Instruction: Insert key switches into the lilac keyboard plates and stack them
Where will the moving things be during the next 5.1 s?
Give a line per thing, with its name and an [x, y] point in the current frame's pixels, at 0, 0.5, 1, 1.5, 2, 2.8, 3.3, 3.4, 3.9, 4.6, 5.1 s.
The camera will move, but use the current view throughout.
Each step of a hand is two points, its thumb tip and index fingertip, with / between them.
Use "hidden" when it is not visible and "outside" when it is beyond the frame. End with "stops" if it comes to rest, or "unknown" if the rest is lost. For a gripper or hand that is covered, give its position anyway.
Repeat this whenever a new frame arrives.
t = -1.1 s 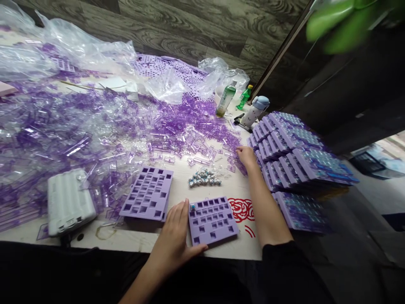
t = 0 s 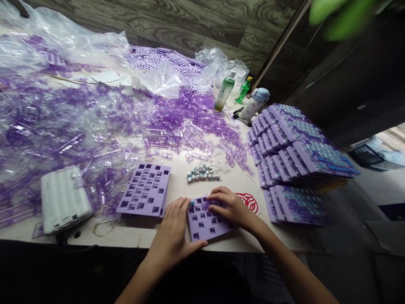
lilac keyboard plate: [210, 218] [212, 220] [216, 225] [215, 225] [215, 226] [218, 227] [214, 225] stops
translucent purple keycap: hidden hidden hidden hidden hidden hidden [149, 155] [150, 156] [162, 170] [182, 192] [182, 192]
left hand: [201, 237]/[192, 200] [193, 207]/[194, 204] [196, 213]/[196, 207] [194, 207]/[192, 197] [194, 206]/[193, 200] [194, 208]/[194, 207] [194, 213]/[194, 208] [192, 212]/[193, 205] stops
right hand: [210, 207]/[207, 201] [212, 210]/[209, 206] [215, 213]/[212, 208] [201, 213]/[199, 207] [202, 212]/[202, 215] [200, 210]/[200, 211] [149, 157]/[150, 156] [146, 157]/[149, 156] [180, 194]/[178, 186] [190, 179]/[189, 183] [199, 169]/[198, 164]

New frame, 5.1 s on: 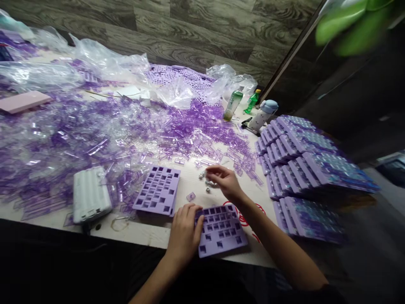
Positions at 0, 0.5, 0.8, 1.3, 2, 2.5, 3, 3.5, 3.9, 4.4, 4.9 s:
blue-stem key switch: [207, 173] [217, 185] [213, 207] [210, 212] [208, 210] [208, 210] [209, 212] stops
right hand: [208, 175]/[208, 171] [221, 185]/[216, 181] [211, 208]/[210, 204] [210, 217]/[204, 208] [213, 201]/[208, 194] [209, 201]/[206, 196] [214, 218]/[211, 208] [216, 218]/[212, 214] [211, 215]/[209, 211] [212, 215]/[210, 210] [212, 216]/[212, 216]

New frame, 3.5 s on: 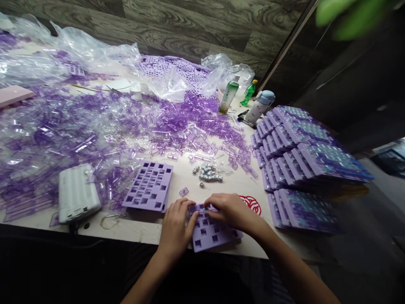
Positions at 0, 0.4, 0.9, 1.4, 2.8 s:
right hand: [208, 212]/[204, 208] [203, 209]/[201, 205] [204, 209]/[202, 205] [205, 210]/[205, 210] [220, 172]/[216, 169]

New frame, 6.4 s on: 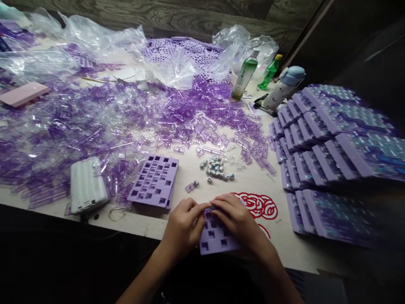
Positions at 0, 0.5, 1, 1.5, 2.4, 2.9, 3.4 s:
lilac keyboard plate: [222, 230] [223, 229] [225, 231] [218, 231] [218, 231] [219, 225] [215, 222]
left hand: [202, 213]/[210, 204] [204, 222]/[213, 207] [201, 225]/[212, 207] [163, 254]/[166, 232] [164, 232]/[174, 222] [189, 220]/[193, 207] [185, 213]/[197, 210]
right hand: [216, 209]/[210, 204] [216, 209]/[209, 204] [213, 210]/[210, 207] [199, 187]/[192, 174] [237, 154]/[230, 151] [228, 159]/[225, 157] [250, 174]/[245, 171]

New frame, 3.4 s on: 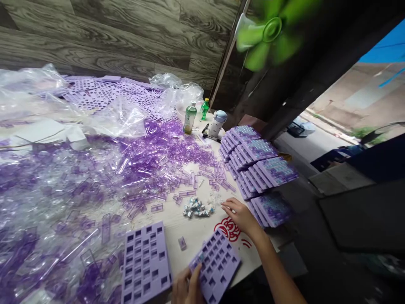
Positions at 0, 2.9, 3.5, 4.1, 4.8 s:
lilac keyboard plate: [215, 265] [219, 278] [214, 284] [214, 278] [216, 268]
left hand: [188, 277]/[198, 266] outside [187, 292]/[180, 271] [204, 279]/[199, 262] [200, 260]/[201, 249]
right hand: [224, 207]/[219, 205] [235, 259]/[227, 250] [210, 262]/[202, 261] [212, 267]/[207, 261] [210, 216]/[206, 212]

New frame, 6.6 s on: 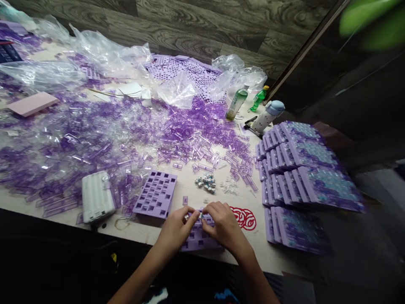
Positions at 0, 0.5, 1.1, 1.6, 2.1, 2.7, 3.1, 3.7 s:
left hand: [198, 213]/[197, 217] [197, 210]/[199, 210] [193, 211]/[192, 200] [202, 213]/[198, 203] [200, 212]/[199, 201] [200, 215]/[204, 214] [198, 217]/[203, 210] [192, 219]/[194, 207]
right hand: [206, 219]/[203, 216] [205, 216]/[205, 212] [202, 218]/[202, 212] [203, 220]/[201, 214] [210, 213]/[208, 208] [219, 199]/[215, 198] [192, 199]/[185, 197] [207, 204]/[205, 200]

